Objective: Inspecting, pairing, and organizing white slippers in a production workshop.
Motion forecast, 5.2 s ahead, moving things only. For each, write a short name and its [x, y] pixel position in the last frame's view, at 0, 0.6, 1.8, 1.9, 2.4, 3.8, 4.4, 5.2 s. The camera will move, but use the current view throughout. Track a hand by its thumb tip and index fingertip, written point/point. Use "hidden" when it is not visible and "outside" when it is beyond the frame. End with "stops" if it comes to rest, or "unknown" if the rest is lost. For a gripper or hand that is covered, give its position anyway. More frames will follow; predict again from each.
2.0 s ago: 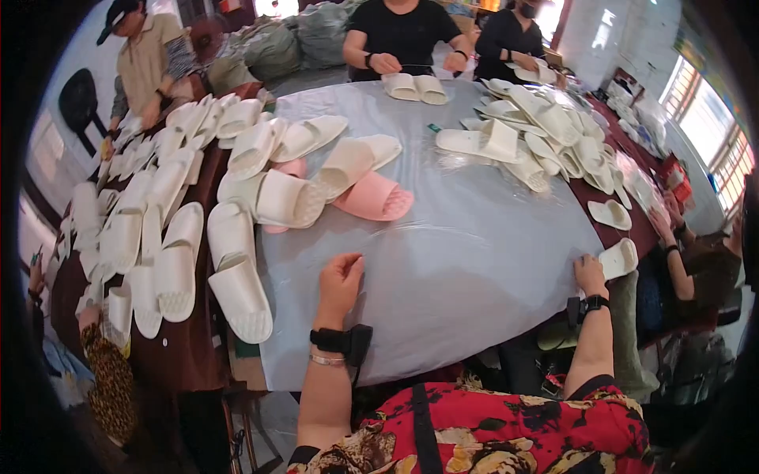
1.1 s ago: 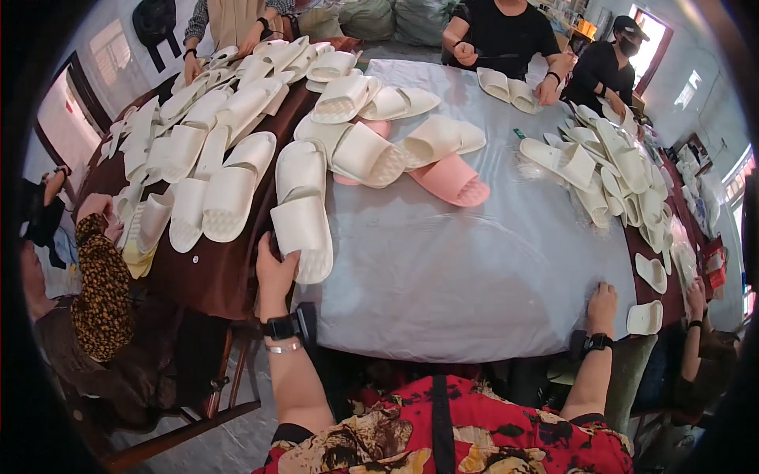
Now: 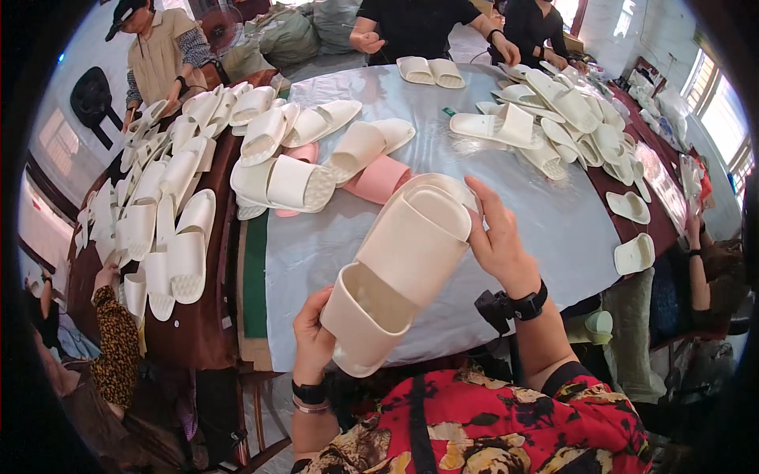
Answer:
white slipper: [374, 310] [408, 282] [426, 233] [426, 233] [426, 233] [393, 286] hidden hidden
white slipper: [415, 243] [471, 231] [491, 261] [437, 268] [444, 264] [477, 267] stops
thin clear plastic tie: hidden hidden [366, 213] [336, 202] hidden hidden hidden hidden
left hand: [336, 309]/[334, 289] [378, 306]/[375, 288] [336, 231]/[332, 228] [316, 217]/[313, 216] [310, 138]/[308, 137] [406, 233]/[405, 204] [406, 233]/[404, 213] unknown
right hand: [462, 213]/[466, 183] [540, 202]/[540, 188] [574, 224]/[583, 203] [481, 216]/[485, 191] [430, 256]/[427, 238] [531, 221]/[527, 217] [538, 230]/[542, 224] [616, 255]/[619, 253]

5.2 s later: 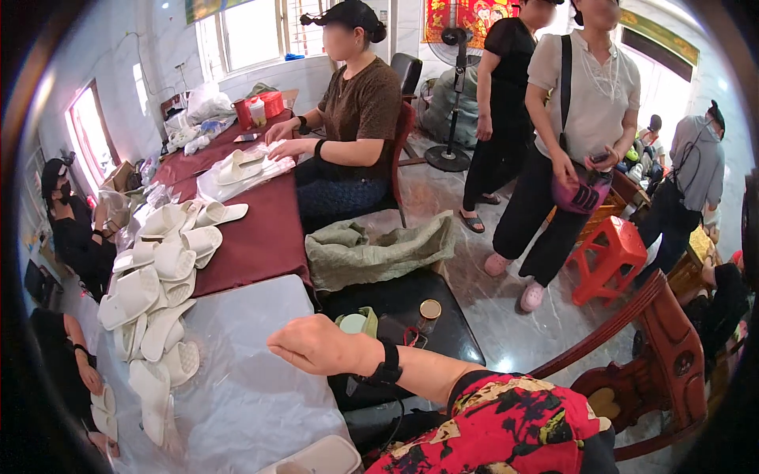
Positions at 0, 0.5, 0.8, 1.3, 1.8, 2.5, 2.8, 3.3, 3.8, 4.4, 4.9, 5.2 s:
right hand: [277, 350]/[276, 345] [288, 384]/[284, 378] [301, 425]/[304, 418] [331, 473]/[331, 467] [345, 470]/[344, 468] outside outside outside outside outside outside outside

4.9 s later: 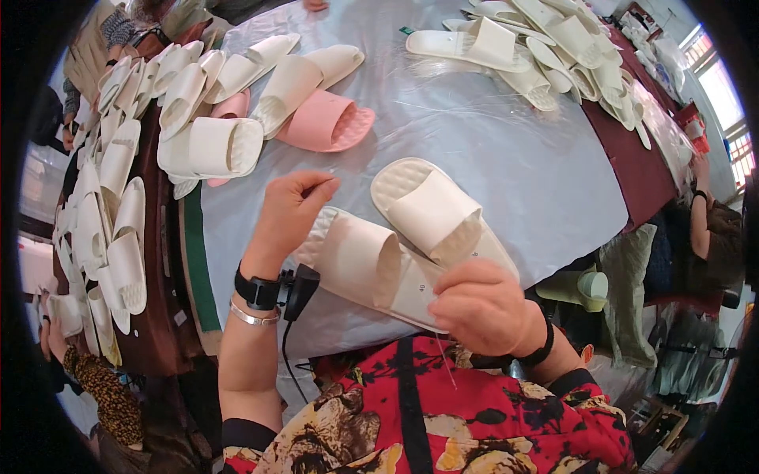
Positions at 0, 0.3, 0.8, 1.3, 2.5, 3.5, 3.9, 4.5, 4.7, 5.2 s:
left hand: [331, 186]/[329, 184] [383, 186]/[380, 184] [369, 193]/[365, 192] [374, 194]/[372, 189] [353, 196]/[349, 196] [403, 185]/[397, 190] [399, 177]/[400, 187] [415, 190]/[421, 194] [417, 188]/[427, 194] [422, 184]/[429, 196]
right hand: [439, 319]/[430, 309] [464, 281]/[446, 266] [446, 327]/[454, 317] [462, 318]/[469, 317] [477, 330]/[483, 322] [478, 255]/[480, 238] [481, 264]/[479, 242] [453, 240]/[453, 232] [451, 237]/[449, 218] [444, 226]/[437, 206]

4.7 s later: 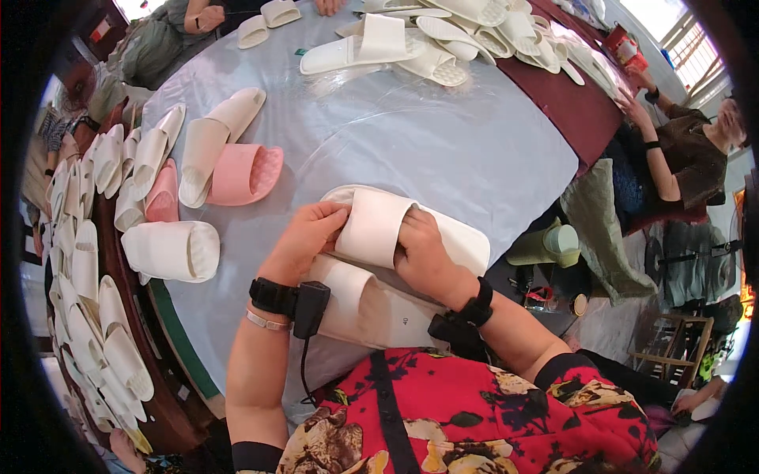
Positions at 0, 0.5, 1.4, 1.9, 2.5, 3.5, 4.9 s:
white slipper: [391, 231] [393, 227] [389, 224] [396, 213] stops
thin clear plastic tie: hidden hidden hidden [317, 238] [318, 249] [309, 259] [326, 258]
left hand: [344, 209]/[357, 211] [349, 203]/[361, 211] [314, 200]/[322, 206] [297, 223]/[311, 227] [302, 250]/[306, 241] [305, 264]/[303, 252] [320, 262]/[317, 251]
right hand: [391, 245]/[382, 229] [382, 237]/[368, 220] [392, 239]/[372, 224] [337, 248]/[321, 232] [336, 247]/[326, 240] [324, 266]/[319, 258] [335, 259]/[326, 256]

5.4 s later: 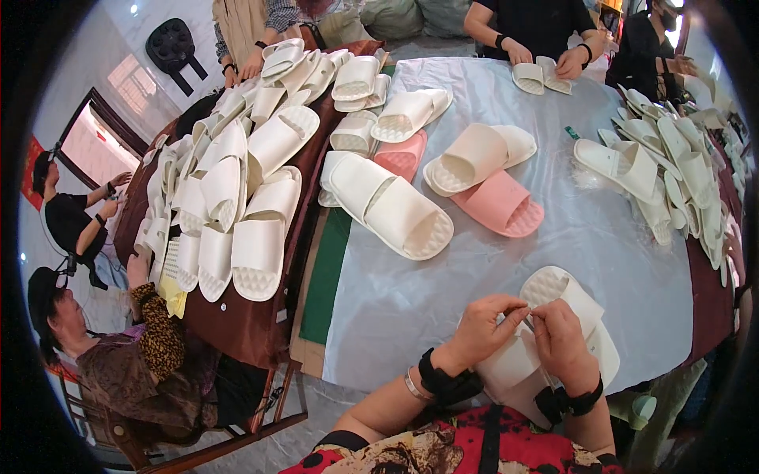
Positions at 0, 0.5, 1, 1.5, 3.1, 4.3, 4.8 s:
white slipper: [516, 373] [516, 373] [516, 373] [516, 373] [673, 277] [688, 273] [688, 273]
white slipper: [578, 310] [578, 310] [578, 310] [578, 310] [680, 332] [686, 327] [686, 327]
white slipper: [406, 217] [406, 217] [406, 217] [406, 217] [406, 217] [381, 210] [391, 203]
white slipper: [357, 182] [357, 182] [357, 182] [357, 182] [357, 182] [342, 174] [348, 171]
left hand: [524, 312]/[523, 306] [524, 319]/[524, 315] [522, 318]/[522, 316] [519, 320]/[522, 315] [470, 274]/[473, 273] [359, 203]/[332, 194] [362, 174]/[370, 184]
right hand: [537, 321]/[538, 315] [535, 326]/[537, 321] [531, 327]/[534, 324] [530, 323]/[532, 320] [746, 253]/[746, 251] [566, 314]/[571, 309] [565, 312]/[571, 305]

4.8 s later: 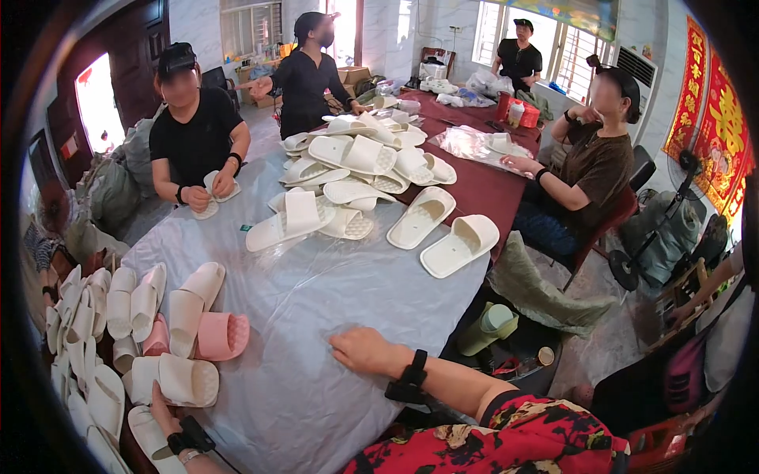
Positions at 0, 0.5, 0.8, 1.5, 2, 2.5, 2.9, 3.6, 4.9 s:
white slipper: [185, 382] [192, 384] [198, 366] [285, 353] [310, 346] [307, 341] [329, 332] [354, 377] [350, 389]
white slipper: [145, 379] [150, 371] [143, 341] [224, 344] [245, 366] [238, 361] [245, 373] [310, 403] [302, 412]
left hand: [153, 375]/[165, 378] [153, 377]/[162, 371] [147, 360]/[149, 351] [220, 361]/[226, 343] [182, 377]/[203, 349] [192, 382]/[200, 351] [192, 390]/[201, 365] [265, 355]/[272, 352] [251, 353]/[251, 348]
right hand: [339, 352]/[340, 343] [340, 350]/[343, 345] [346, 344]/[346, 338] [345, 364]/[341, 356] [360, 326]/[358, 324] [348, 333]/[351, 321] [381, 302]/[382, 282] [338, 320]/[331, 314] [385, 267]/[384, 264]

